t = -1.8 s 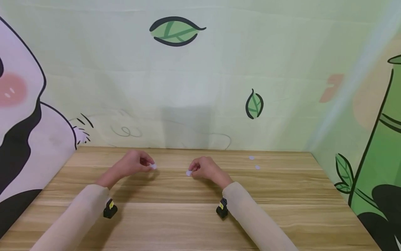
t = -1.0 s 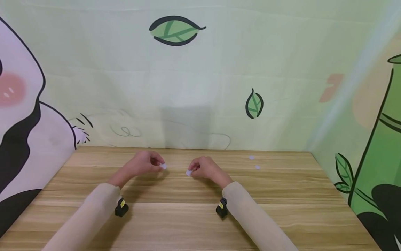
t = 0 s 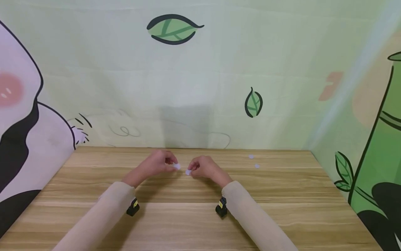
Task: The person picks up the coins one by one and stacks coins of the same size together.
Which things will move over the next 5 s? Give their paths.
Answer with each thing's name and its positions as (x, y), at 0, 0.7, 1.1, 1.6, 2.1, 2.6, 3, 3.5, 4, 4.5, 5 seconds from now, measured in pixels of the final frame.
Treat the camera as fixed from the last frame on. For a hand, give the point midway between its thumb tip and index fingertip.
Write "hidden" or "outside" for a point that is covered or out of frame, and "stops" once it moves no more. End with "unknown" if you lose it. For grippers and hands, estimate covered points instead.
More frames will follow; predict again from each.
large silver coin: (177, 166) (181, 167) (182, 169) (186, 173) (186, 173) stops
left hand: (177, 164) (180, 164) (181, 166) (183, 170) stops

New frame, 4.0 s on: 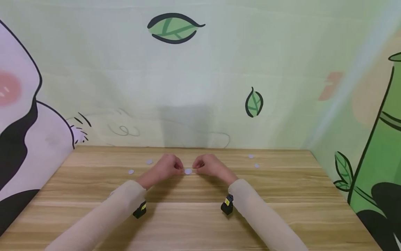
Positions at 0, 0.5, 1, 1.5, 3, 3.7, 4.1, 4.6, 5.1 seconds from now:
right hand: (193, 166) (191, 168) (191, 168) (191, 168) (190, 170) (190, 171) (190, 171) (211, 157) (242, 148)

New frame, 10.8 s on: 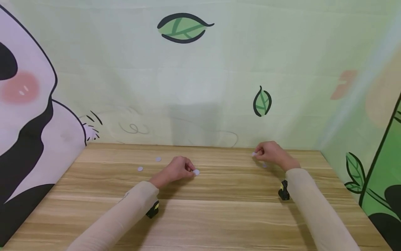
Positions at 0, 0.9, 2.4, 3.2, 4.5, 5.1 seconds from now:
small silver coin: (254, 155) (246, 156) (226, 165) (220, 166) (212, 170) (209, 171)
right hand: (250, 153) (242, 154) (223, 162) (217, 164) (209, 167) (207, 168)

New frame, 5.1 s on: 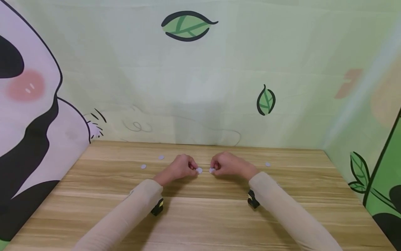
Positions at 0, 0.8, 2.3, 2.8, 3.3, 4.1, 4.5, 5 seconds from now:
left hand: (196, 168) (196, 168) (196, 168) (196, 168) (195, 168) (166, 150) (162, 154) (161, 156)

